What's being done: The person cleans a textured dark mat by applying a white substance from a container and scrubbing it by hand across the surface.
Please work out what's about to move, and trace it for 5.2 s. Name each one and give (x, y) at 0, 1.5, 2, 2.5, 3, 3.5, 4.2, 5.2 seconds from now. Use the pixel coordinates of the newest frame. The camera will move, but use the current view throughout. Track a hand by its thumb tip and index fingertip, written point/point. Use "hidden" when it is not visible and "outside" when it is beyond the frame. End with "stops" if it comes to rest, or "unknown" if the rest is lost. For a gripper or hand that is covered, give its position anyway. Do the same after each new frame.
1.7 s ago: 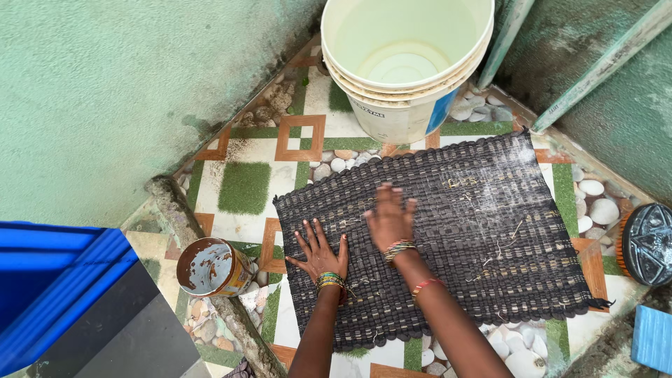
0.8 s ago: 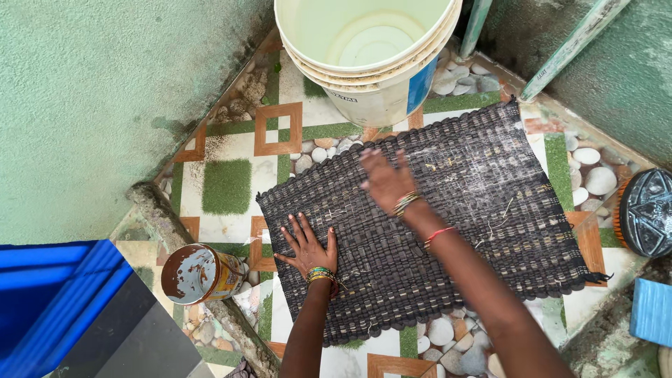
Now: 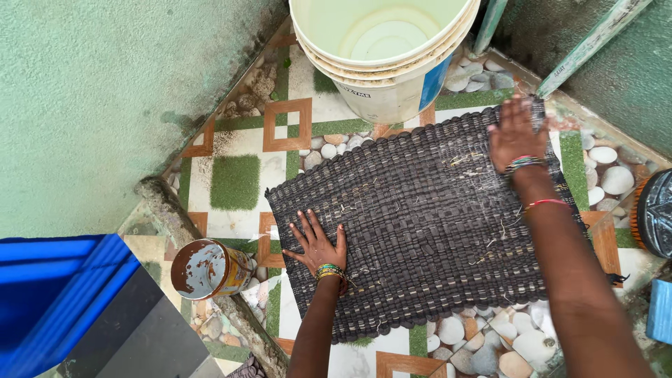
dark woven mat: (425, 223) (425, 223) (425, 223) (425, 223) (425, 223) (425, 223) (425, 223) (459, 227)
left hand: (339, 225)/(308, 210) (339, 225)/(308, 209) (339, 225)/(308, 210) (339, 223)/(308, 209) (341, 222)/(309, 206) (342, 223)/(310, 208) (342, 227)/(311, 212) (408, 240)/(401, 215)
right hand: (493, 124)/(506, 99) (473, 163)/(509, 144) (520, 159)/(547, 135) (402, 179)/(405, 152) (321, 192)/(325, 164) (504, 121)/(528, 96) (478, 232)/(496, 202) (479, 237)/(498, 209)

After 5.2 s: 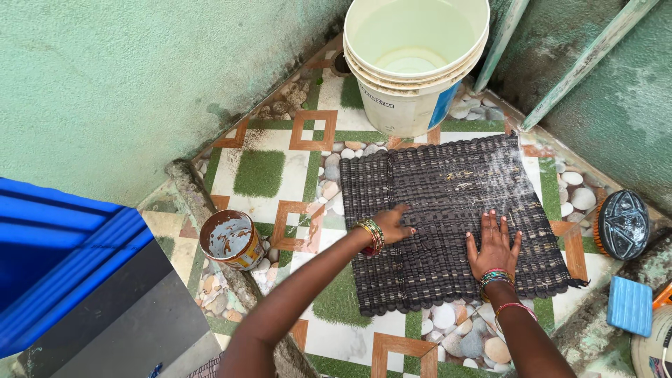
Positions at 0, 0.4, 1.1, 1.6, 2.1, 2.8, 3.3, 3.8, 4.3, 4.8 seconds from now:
small rusty tin can with orange label: (232, 239) (232, 239) (234, 242) (233, 243) (269, 253) (300, 276) (325, 273) (316, 286) (419, 315) (455, 181)
left hand: (411, 230)/(405, 211) (294, 227)/(297, 210) (249, 246)/(247, 252) (251, 246)/(254, 244) (270, 268)/(296, 254) (338, 321)/(347, 311) (318, 298)/(325, 296) (313, 297)/(328, 297) (378, 235)/(371, 234) (394, 247)/(397, 223)
right hand: (470, 235)/(486, 213) (467, 234)/(484, 211) (465, 231)/(480, 209) (468, 234)/(484, 211) (349, 266)/(356, 238) (378, 233)/(364, 235) (411, 210)/(413, 232) (349, 309)/(331, 285) (402, 307)/(412, 290) (458, 166)/(476, 147)

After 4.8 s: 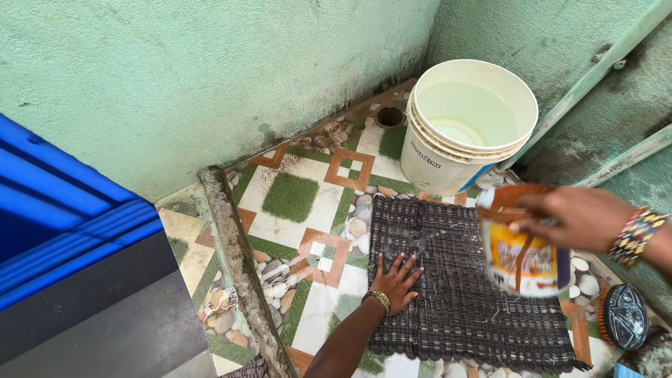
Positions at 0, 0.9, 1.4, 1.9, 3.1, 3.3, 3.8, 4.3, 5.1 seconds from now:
dark woven mat: (462, 283) (462, 283) (462, 283) (462, 283) (444, 279) stops
small rusty tin can with orange label: (523, 242) (466, 122) (508, 87) (429, 252) (314, 327) (324, 330) (277, 279) (287, 272) (267, 273)
left hand: (416, 293)/(420, 270) (415, 291)/(417, 264) (416, 288)/(411, 257) (365, 262)/(400, 240) (287, 354)/(291, 350) (290, 350)/(301, 350) (261, 306)/(269, 299) (275, 300)/(281, 293) (263, 308)/(272, 294)
right hand: (519, 230)/(529, 217) (463, 111)/(485, 115) (534, 101)/(534, 89) (447, 285)/(435, 277) (334, 293)/(335, 283) (338, 295)/(346, 268) (399, 274)/(416, 253) (366, 269)/(374, 247) (334, 263)/(334, 238)

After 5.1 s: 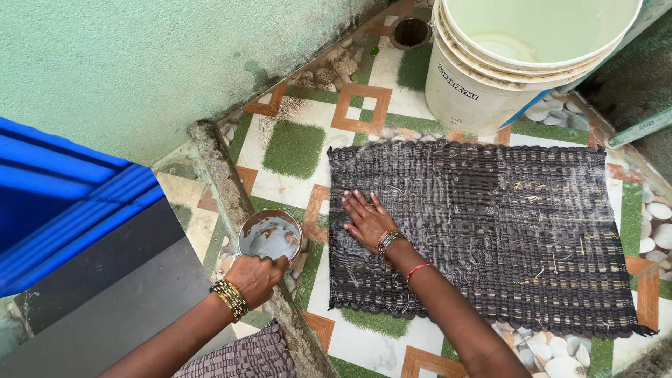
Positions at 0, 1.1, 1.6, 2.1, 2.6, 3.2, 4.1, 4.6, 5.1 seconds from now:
small rusty tin can with orange label: (271, 239) (269, 245) (269, 245) (275, 235) (397, 278) (276, 234) stops
left hand: (268, 277)/(278, 261) (346, 258)/(355, 236) (336, 264)/(353, 235) (263, 266)/(279, 244) (387, 312)/(395, 295) (276, 250)/(278, 238) (379, 244)/(355, 227) (375, 251)/(351, 233) (373, 252)/(355, 232)
right hand: (348, 223)/(348, 194) (525, 191)/(557, 181) (446, 248)/(467, 225) (464, 258)/(488, 239) (495, 260)/(480, 257) (537, 266)/(533, 258) (433, 257)/(453, 231) (425, 255)/(446, 229) (537, 250)/(575, 243)

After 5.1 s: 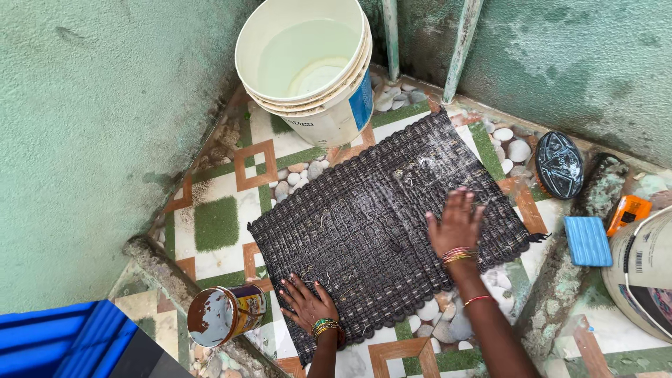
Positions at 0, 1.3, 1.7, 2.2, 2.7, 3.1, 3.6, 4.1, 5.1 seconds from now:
left hand: (315, 281)/(293, 273) (318, 283)/(299, 269) (318, 283)/(299, 270) (318, 282)/(299, 269) (320, 281)/(301, 267) (317, 281)/(298, 268) (317, 280)/(298, 266) (318, 278)/(298, 264) (313, 272)/(294, 257)
right hand: (430, 211)/(455, 191) (412, 173)/(427, 151) (393, 185)/(394, 159) (324, 249)/(317, 226) (339, 218)/(342, 193) (436, 129)/(441, 108) (372, 188)/(364, 170) (320, 232)/(317, 207) (454, 125)/(464, 103)

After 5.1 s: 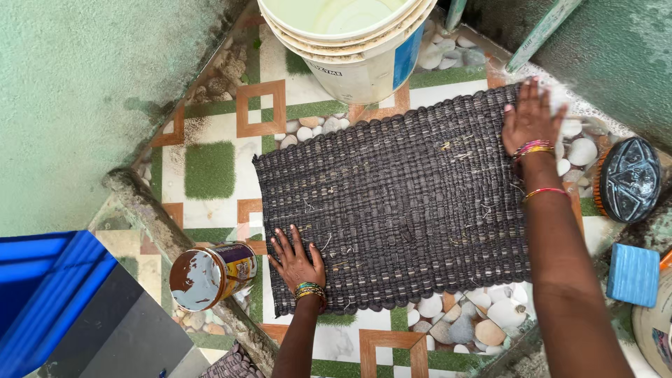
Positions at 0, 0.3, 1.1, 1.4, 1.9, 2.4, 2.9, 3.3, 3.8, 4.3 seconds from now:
right hand: (508, 105)/(526, 79) (364, 170)/(374, 143) (334, 210)/(332, 182) (497, 113)/(516, 87) (378, 156)/(380, 127) (319, 187)/(319, 160) (352, 175)/(367, 146) (478, 125)/(496, 99) (296, 202)/(292, 176) (450, 184)/(472, 160)

